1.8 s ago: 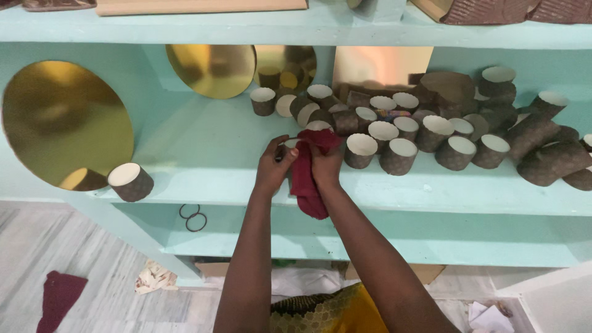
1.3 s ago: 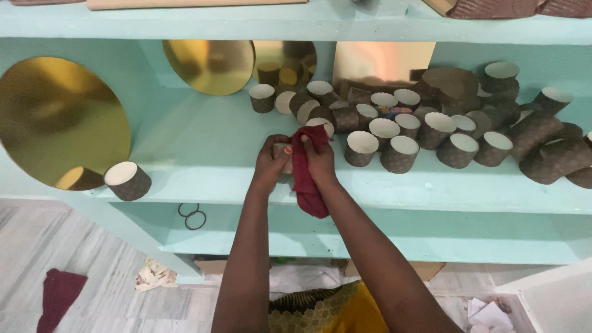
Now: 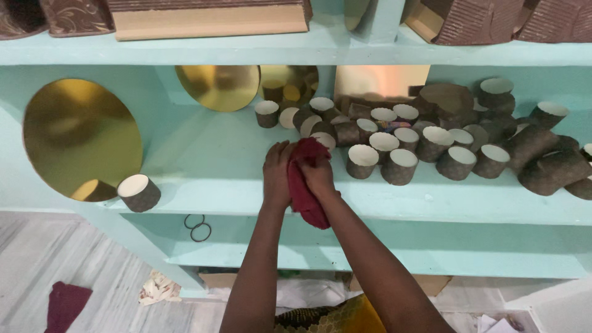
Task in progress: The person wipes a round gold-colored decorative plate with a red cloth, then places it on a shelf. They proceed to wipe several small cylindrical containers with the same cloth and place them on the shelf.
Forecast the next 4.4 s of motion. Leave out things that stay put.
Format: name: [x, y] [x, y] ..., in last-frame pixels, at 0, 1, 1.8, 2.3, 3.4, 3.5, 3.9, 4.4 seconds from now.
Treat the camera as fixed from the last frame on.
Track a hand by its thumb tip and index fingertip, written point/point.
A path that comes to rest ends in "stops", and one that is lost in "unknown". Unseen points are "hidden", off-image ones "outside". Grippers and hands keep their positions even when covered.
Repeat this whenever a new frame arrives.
left hand: [299, 161]/[294, 141] [303, 166]/[297, 144] [292, 159]/[292, 155] [285, 158]/[291, 155] [279, 153]/[289, 159] [281, 155]/[291, 160] [274, 161]/[288, 148] [281, 159]/[288, 149]
right hand: [298, 160]/[307, 153] [301, 159]/[307, 151] [301, 159]/[299, 155] [303, 157]/[295, 156] [306, 163]/[306, 150] [301, 166]/[304, 155] stops

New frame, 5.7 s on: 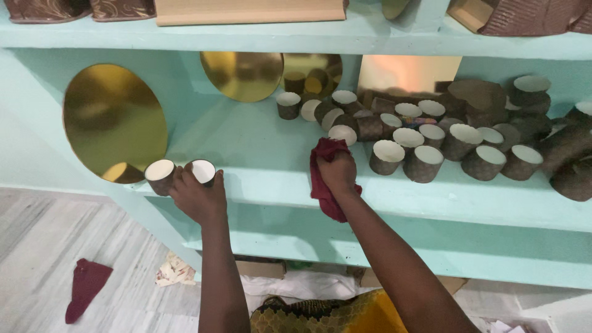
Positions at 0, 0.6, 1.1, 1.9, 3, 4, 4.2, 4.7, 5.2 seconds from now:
red cloth: [326, 181] [326, 180] [326, 180] [313, 160] [327, 175] [325, 176] [310, 173] [307, 167] [305, 170]
small brown paper cup: [387, 157] [387, 157] [387, 157] [387, 157] hidden [307, 161] hidden hidden hidden
left hand: [221, 174]/[187, 165] [214, 192]/[165, 198] [219, 187]/[180, 188] [373, 175]/[366, 152] [310, 157]/[316, 150] [306, 151]/[315, 147] [296, 146]/[307, 143] stops
right hand: [317, 156]/[326, 153] [319, 155]/[327, 152] [319, 156]/[326, 151] [310, 159]/[323, 155] [321, 151]/[327, 146] [319, 148]/[318, 144] [299, 169]/[306, 143] [303, 172]/[308, 146] [304, 171]/[308, 146]

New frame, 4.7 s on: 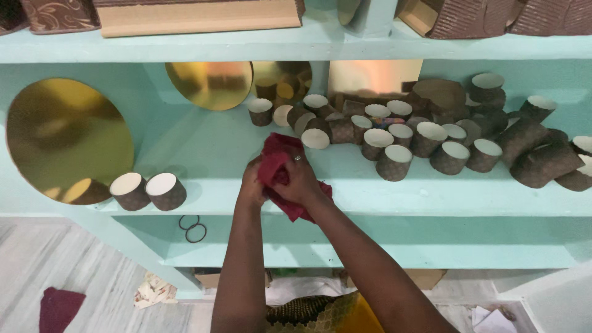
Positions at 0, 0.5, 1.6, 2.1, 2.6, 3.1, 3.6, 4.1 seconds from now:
red cloth: [279, 174] [278, 177] [282, 181] [298, 182] [297, 189] [300, 187] [303, 195] [301, 196]
small brown paper cup: hidden hidden [262, 162] [281, 161] [270, 176] [270, 163] [277, 164] [277, 165]
left hand: [269, 152]/[279, 149] [266, 153]/[277, 148] [252, 152]/[260, 147] [286, 162]/[286, 150] [253, 165]/[259, 162] [267, 157]/[258, 141] [267, 150]/[270, 141] [264, 151]/[267, 140]
right hand: [277, 179]/[279, 153] [277, 179]/[279, 153] [276, 179]/[275, 168] [297, 155]/[303, 146] [284, 161]/[280, 159] [294, 157]/[284, 153] [283, 171]/[276, 161] [277, 177]/[272, 168]

